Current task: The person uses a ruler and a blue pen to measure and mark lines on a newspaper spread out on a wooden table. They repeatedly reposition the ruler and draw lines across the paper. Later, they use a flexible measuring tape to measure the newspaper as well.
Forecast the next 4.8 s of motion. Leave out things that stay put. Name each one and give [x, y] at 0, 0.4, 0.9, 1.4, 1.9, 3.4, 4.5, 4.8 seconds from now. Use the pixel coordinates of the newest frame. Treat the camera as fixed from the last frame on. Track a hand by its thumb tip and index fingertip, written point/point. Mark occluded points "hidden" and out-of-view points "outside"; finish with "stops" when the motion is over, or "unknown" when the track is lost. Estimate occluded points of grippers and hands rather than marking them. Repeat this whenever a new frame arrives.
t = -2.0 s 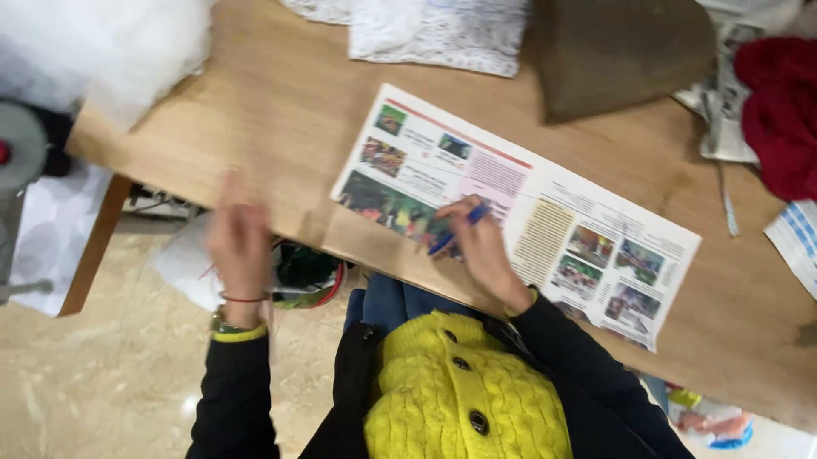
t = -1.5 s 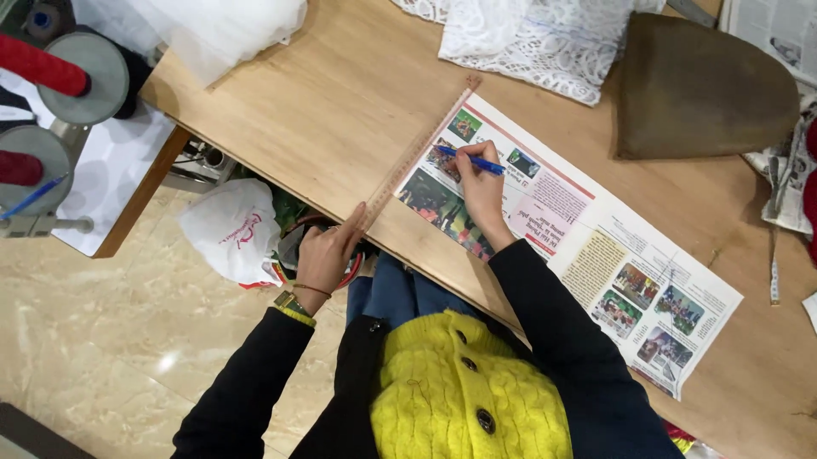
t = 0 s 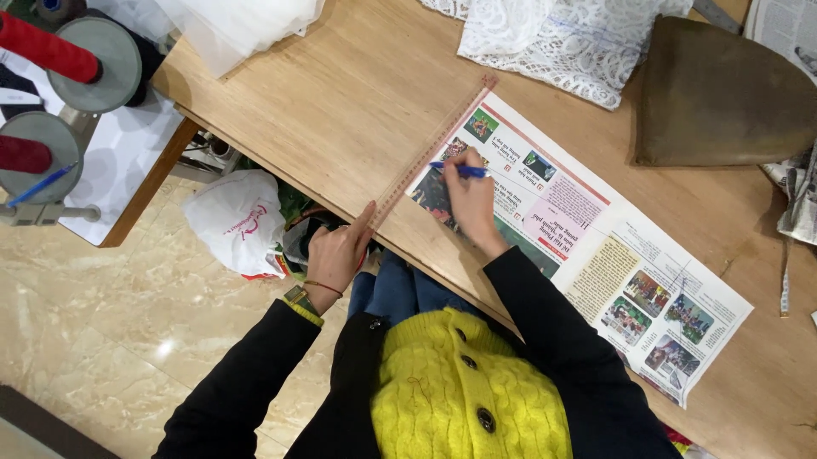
clear pink ruler: [419, 167] [414, 166] [378, 122] [481, 124] [433, 169] [421, 167] stops
blue pen: [460, 170] [450, 194] [504, 272] [621, 278] [583, 232] [482, 150] [473, 148] [454, 162]
left hand: [369, 231]/[373, 201] [369, 231]/[373, 202] [375, 176]/[384, 162] [438, 186]/[436, 150] [391, 228]/[394, 200] [368, 228]/[373, 199] stops
right hand: [444, 169]/[441, 171] [429, 191]/[427, 192] [490, 275]/[465, 262] [622, 278]/[608, 264] [564, 229]/[563, 230] [468, 146]/[469, 144] [454, 146]/[455, 147] [438, 156]/[441, 162]

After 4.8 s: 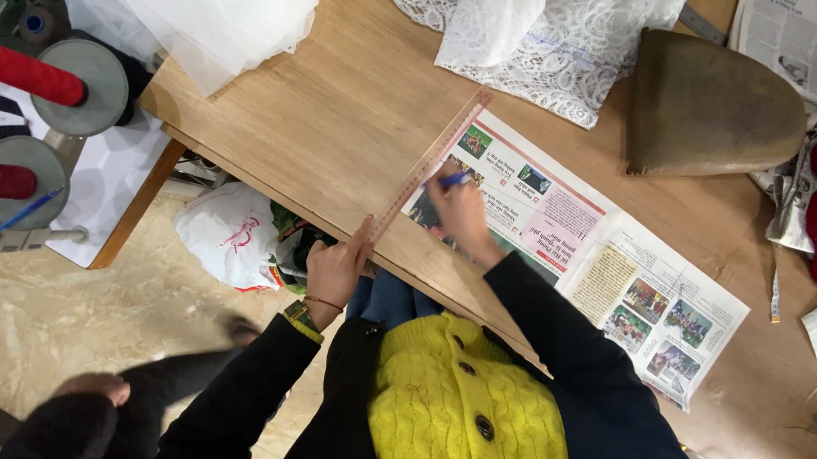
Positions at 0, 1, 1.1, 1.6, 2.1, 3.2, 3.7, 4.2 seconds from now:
clear pink ruler: [416, 182] [351, 207] [453, 229] [551, 251] [629, 360] [623, 369] [626, 367] [557, 248]
blue pen: [449, 181] [569, 317] [605, 332] [754, 340] [647, 392] [612, 448] [654, 393] [757, 299]
left hand: [367, 244]/[371, 217] [337, 201]/[345, 177] [432, 222]/[437, 214] [458, 209]/[465, 206] [596, 296]/[596, 294] [596, 335]/[613, 337] [558, 259]/[567, 261] [429, 192]/[426, 202]
right hand: [433, 175]/[437, 181] [547, 312]/[548, 293] [582, 321]/[587, 304] [731, 327]/[741, 320] [617, 370]/[638, 389] [602, 416]/[601, 441] [624, 375]/[646, 394] [744, 287]/[741, 280]

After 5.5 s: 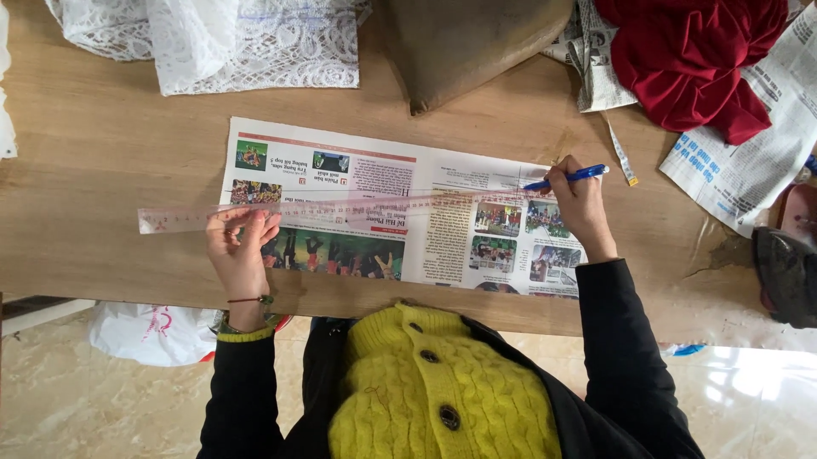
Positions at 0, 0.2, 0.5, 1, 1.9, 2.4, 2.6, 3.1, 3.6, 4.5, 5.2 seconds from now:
clear pink ruler: [357, 208] [360, 206] [365, 203] [370, 202] [381, 202] [388, 201] [393, 201] [394, 199] [369, 205] [373, 201] [397, 188]
blue pen: [567, 177] [567, 178] [489, 184] [478, 188] [418, 190] [374, 193] [428, 188] [388, 193] [529, 190] [494, 248] [605, 242]
left hand: [258, 207]/[242, 211] [261, 209]/[244, 210] [259, 205]/[244, 206] [261, 203]/[248, 202] [264, 199]/[257, 203] [265, 200]/[260, 205] [264, 202]/[259, 205] [266, 202]/[265, 207] [251, 212]/[256, 215] [405, 272]/[410, 234] [411, 263]/[409, 229]
right hand: [551, 170]/[545, 180] [552, 171]/[548, 180] [477, 182]/[478, 189] [465, 184]/[468, 191] [404, 189]/[410, 190] [362, 193]/[368, 195] [405, 190]/[412, 190] [370, 195]/[379, 193] [531, 185]/[525, 187] [479, 250]/[479, 248] [596, 239]/[594, 235]

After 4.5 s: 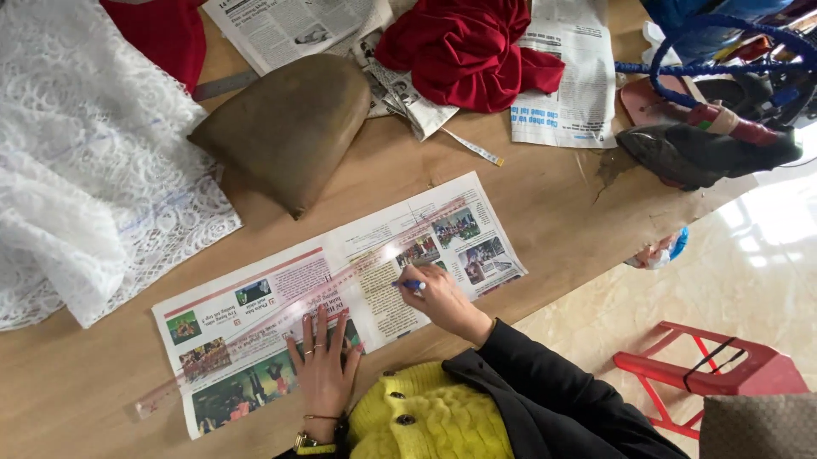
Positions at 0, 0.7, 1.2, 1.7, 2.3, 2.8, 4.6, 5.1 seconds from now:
clear pink ruler: [313, 301] [327, 277] stops
blue pen: [410, 284] [492, 226] [393, 263] [285, 426] outside hidden hidden hidden
left hand: [361, 347]/[345, 313] [361, 336]/[343, 309] [340, 337]/[323, 322] [297, 452]/[289, 435] outside outside unknown
right hand: [398, 294]/[399, 292] [483, 227]/[481, 225] [403, 261]/[386, 262] [296, 427]/[268, 407] outside outside outside outside

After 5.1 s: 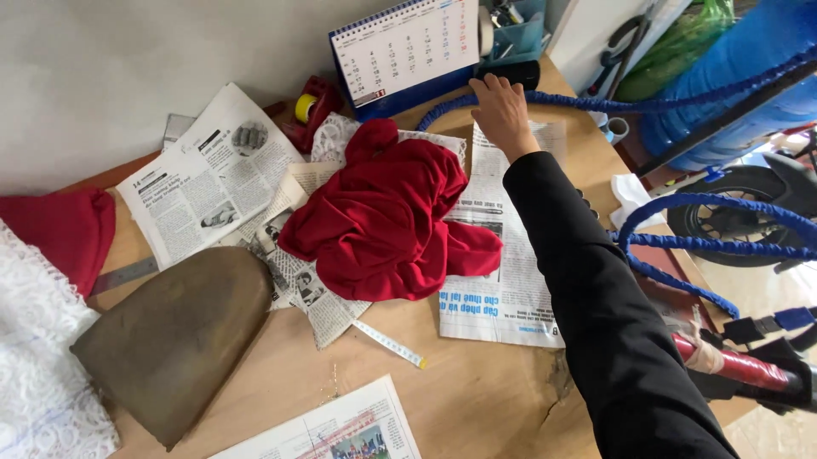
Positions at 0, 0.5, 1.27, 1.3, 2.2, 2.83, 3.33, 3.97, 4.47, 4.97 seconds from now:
clear pink ruler: [306, 453] [306, 453] [306, 453] outside outside outside stops
white measuring tape: [388, 344] [388, 344] [388, 344] [388, 344] [388, 344] [388, 344] [388, 344] [398, 295] [387, 376] [410, 354]
right hand: [476, 108]/[473, 79] [393, 243]/[388, 216] outside outside outside outside outside/[446, 438] [388, 313]/[390, 301] [380, 362]/[372, 359] [425, 329]/[415, 322]

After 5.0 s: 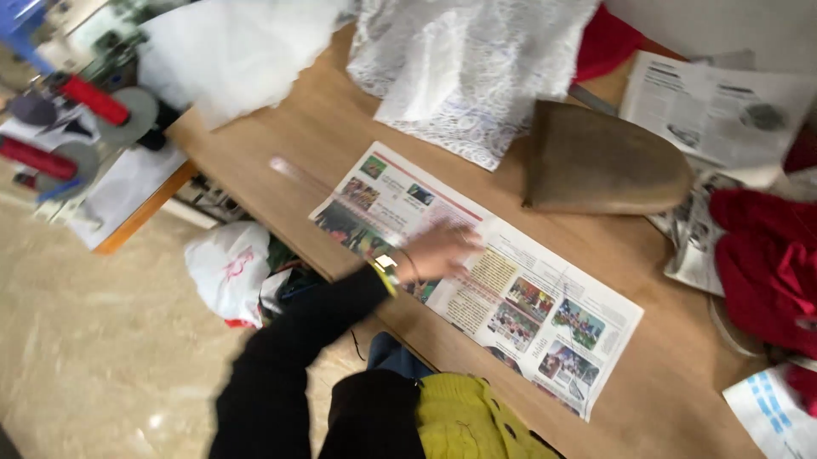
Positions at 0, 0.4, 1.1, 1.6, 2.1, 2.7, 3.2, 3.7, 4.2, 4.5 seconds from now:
white measuring tape: [728, 334] [746, 433] [734, 454] [730, 450] [731, 448] [730, 458] outside outside outside outside
left hand: [474, 265]/[487, 247] [526, 333]/[547, 305] [538, 343]/[556, 321] [553, 335]/[572, 312] [555, 334]/[572, 314] [552, 335]/[572, 315] [547, 336]/[570, 316] [548, 336]/[571, 316] [554, 335]/[578, 325] [581, 342]/[573, 341]
right hand: [801, 336]/[797, 325] [699, 415]/[697, 406] [578, 325]/[580, 332] [567, 323]/[566, 324] [570, 323]/[569, 322] [568, 334]/[576, 329] [585, 358]/[587, 355] [583, 351]/[583, 353] [581, 352]/[580, 355] [580, 355]/[588, 356]

